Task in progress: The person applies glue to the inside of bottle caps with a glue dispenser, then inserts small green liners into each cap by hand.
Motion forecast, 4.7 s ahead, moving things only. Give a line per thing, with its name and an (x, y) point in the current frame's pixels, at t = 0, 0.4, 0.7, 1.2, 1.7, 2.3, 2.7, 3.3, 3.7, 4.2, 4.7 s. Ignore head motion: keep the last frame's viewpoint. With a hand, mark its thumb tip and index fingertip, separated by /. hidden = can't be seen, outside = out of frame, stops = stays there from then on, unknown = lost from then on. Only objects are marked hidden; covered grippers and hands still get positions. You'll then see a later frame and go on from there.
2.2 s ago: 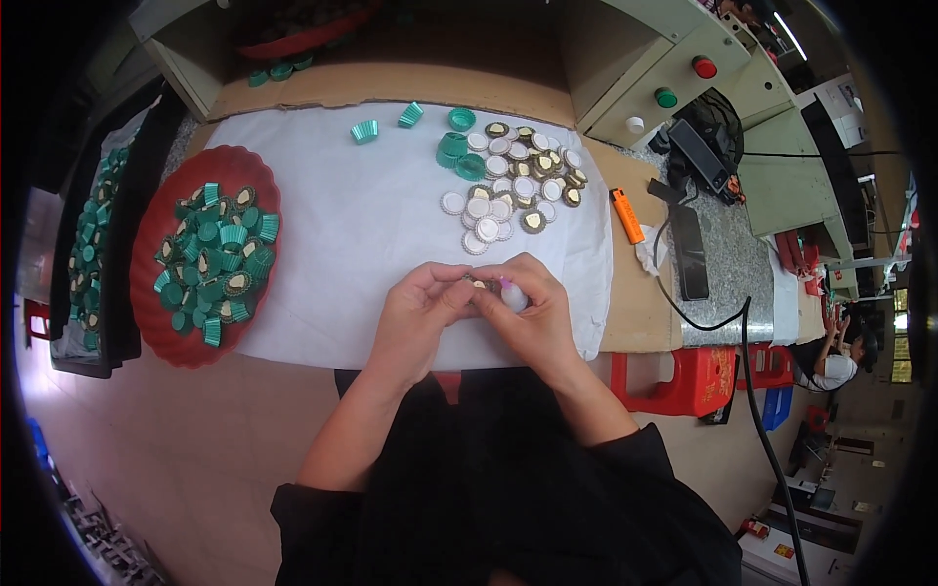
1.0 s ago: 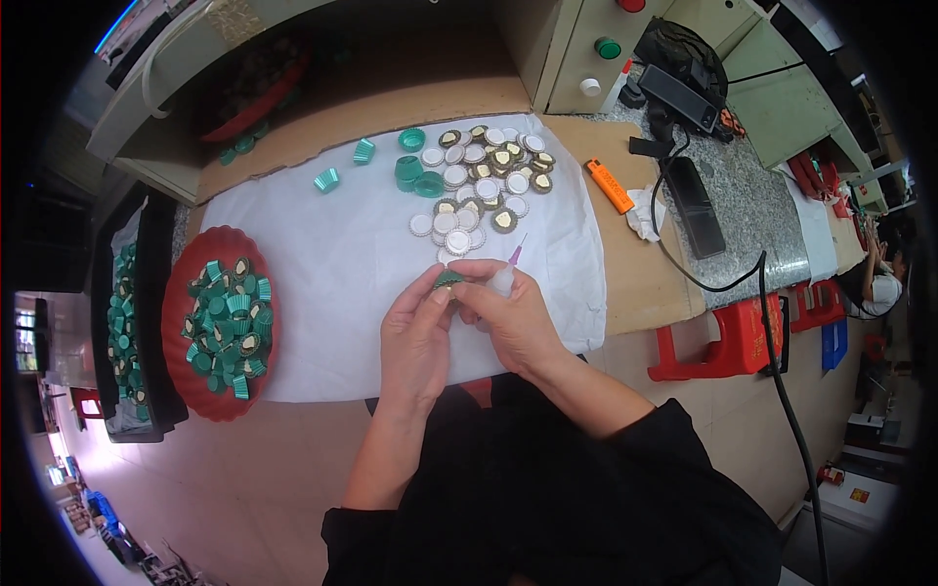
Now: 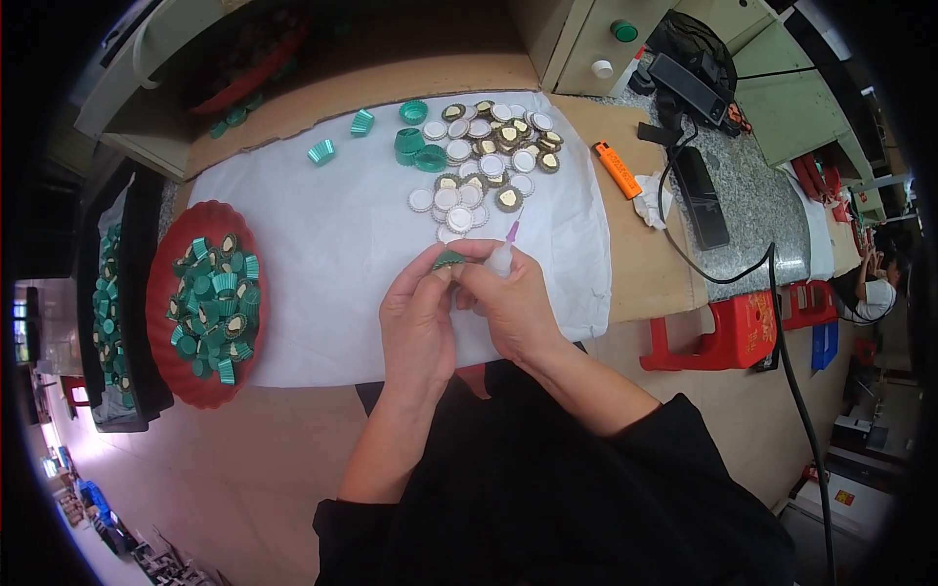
small glue bottle with purple nozzle: (498, 262) (507, 256) (502, 255) (502, 252) (509, 255) (522, 255) (522, 261) (501, 271) (518, 263) stops
green fluted cup with brown and cream insert: (448, 267) (452, 263) (453, 261) (456, 266) (448, 256) (452, 260) (415, 260) (438, 277) (415, 275) (405, 294) (409, 296)
left hand: (443, 271)/(446, 248) (447, 267)/(449, 246) (447, 270)/(446, 244) (451, 273)/(454, 248) (437, 260)/(443, 238) (465, 275)/(447, 242) (436, 268)/(416, 240) (456, 280)/(445, 250) (429, 273)/(422, 253) (421, 286)/(410, 263) (391, 292)/(404, 268)
right hand: (460, 268)/(453, 253) (466, 258)/(460, 247) (465, 258)/(463, 247) (467, 264)/(468, 252) (466, 260)/(462, 245) (481, 264)/(472, 251) (483, 273)/(474, 264) (466, 287)/(461, 276) (486, 267)/(479, 269) stops

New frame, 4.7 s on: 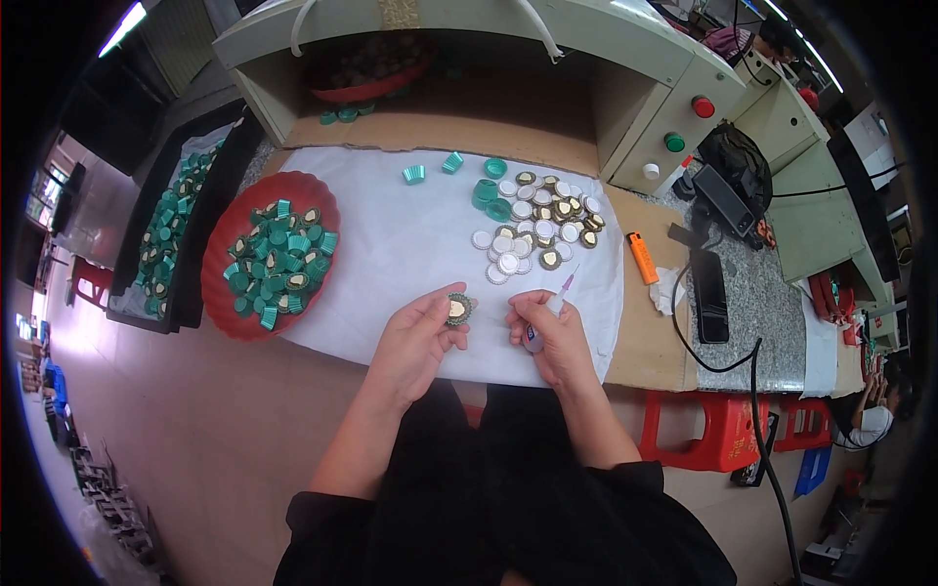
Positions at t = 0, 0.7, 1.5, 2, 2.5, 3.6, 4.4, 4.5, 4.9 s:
small glue bottle with purple nozzle: (548, 312) (538, 329) (564, 300) (545, 304) (537, 306) (543, 304) (539, 290) (542, 289) (580, 274)
green fluted cup: (415, 174) (407, 177) (471, 295) stops
left hand: (444, 299)/(458, 287) (420, 186)/(397, 172) (456, 296)/(471, 277) (452, 287)/(475, 278) stops
right hand: (527, 304)/(519, 306) (542, 303)/(529, 311) (555, 307)/(566, 281) (530, 309)/(551, 288) (519, 313)/(541, 289) (523, 312)/(546, 287) (520, 293)/(540, 279) (521, 290)/(541, 277) (576, 282)/(579, 261)

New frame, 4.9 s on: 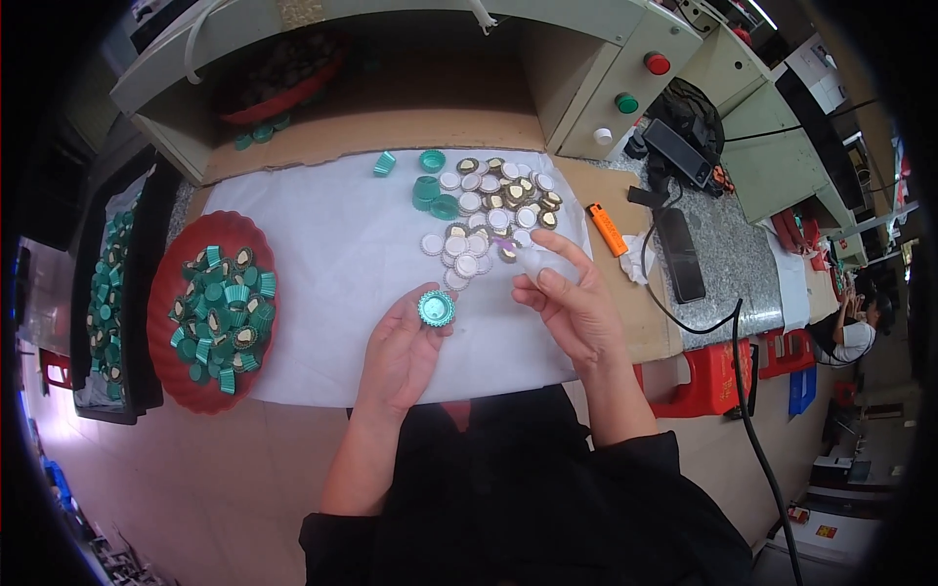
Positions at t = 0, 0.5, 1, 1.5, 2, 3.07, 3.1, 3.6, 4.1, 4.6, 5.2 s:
small glue bottle with purple nozzle: (545, 267) (549, 258) (541, 267) (534, 265) (515, 323) (499, 331) (499, 331) (492, 335) (485, 338) (497, 318) (493, 307)
green fluted cup: (435, 308) (440, 315) (440, 317) (451, 319) (453, 317) (453, 324) (453, 324) (452, 326) (451, 322) (444, 315) (445, 306)
brown disc insert with cream centre: (510, 252) (510, 252) (512, 269) (516, 273) (474, 320) (460, 325) (460, 324) (458, 327) (456, 323) (446, 316) (447, 307)
left hand: (412, 307)/(437, 289) (414, 311)/(438, 294) (413, 313)/(439, 296) (434, 324)/(445, 300) (441, 326)/(450, 296) (433, 324)/(453, 302) (433, 324)/(453, 302) (437, 328)/(452, 305) (458, 329)/(459, 305) (444, 317)/(446, 294) (444, 309)/(436, 287)
right hand: (544, 277)/(541, 251) (548, 245)/(543, 231) (527, 278)/(527, 263) (529, 289)/(523, 262) (478, 342)/(485, 302) (464, 347)/(467, 310) (464, 347)/(467, 310) (464, 347)/(464, 311) (474, 349)/(463, 317) (461, 327)/(458, 310) (464, 306)/(459, 305)

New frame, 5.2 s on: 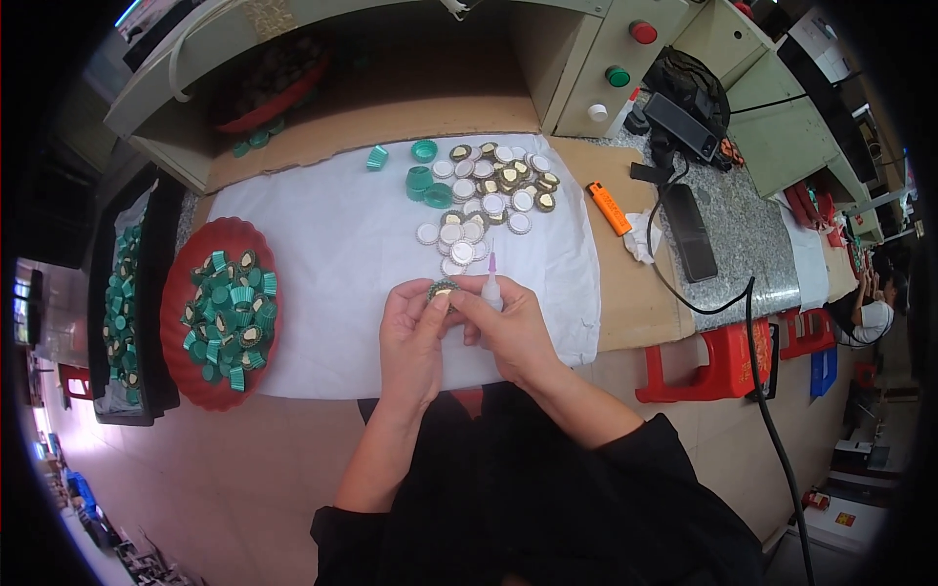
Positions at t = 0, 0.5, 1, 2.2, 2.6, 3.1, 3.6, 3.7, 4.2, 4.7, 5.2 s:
small glue bottle with purple nozzle: (491, 293) (488, 291) (480, 290) (475, 288) (476, 289) (475, 288) (474, 284) (474, 283) (480, 285) (485, 290) (489, 289)
left hand: (442, 298)/(435, 276) (440, 298)/(443, 282) (435, 298)/(436, 280) (427, 292)/(431, 278) (430, 294)/(430, 281) (430, 294)/(431, 280) (428, 289)/(433, 275) (423, 287)/(431, 275) (427, 290)/(436, 280) (451, 306)/(442, 284) (471, 327)/(450, 283)
right hand: (460, 294)/(457, 293) (457, 295)/(451, 286) (451, 295)/(446, 285) (447, 291)/(442, 280) (447, 294)/(441, 282) (449, 291)/(441, 280) (448, 288)/(440, 281) (449, 290)/(440, 283) (456, 294)/(449, 287) (459, 297)/(451, 292) (461, 298)/(456, 297)

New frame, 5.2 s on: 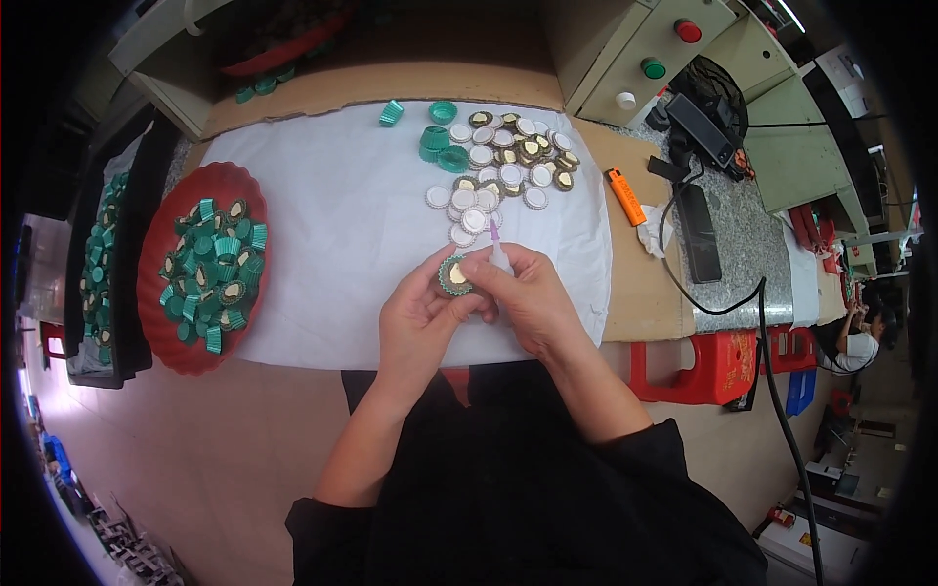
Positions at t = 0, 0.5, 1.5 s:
left hand: (477, 299)/(458, 251) (456, 289)/(461, 259) (452, 269)/(457, 254)

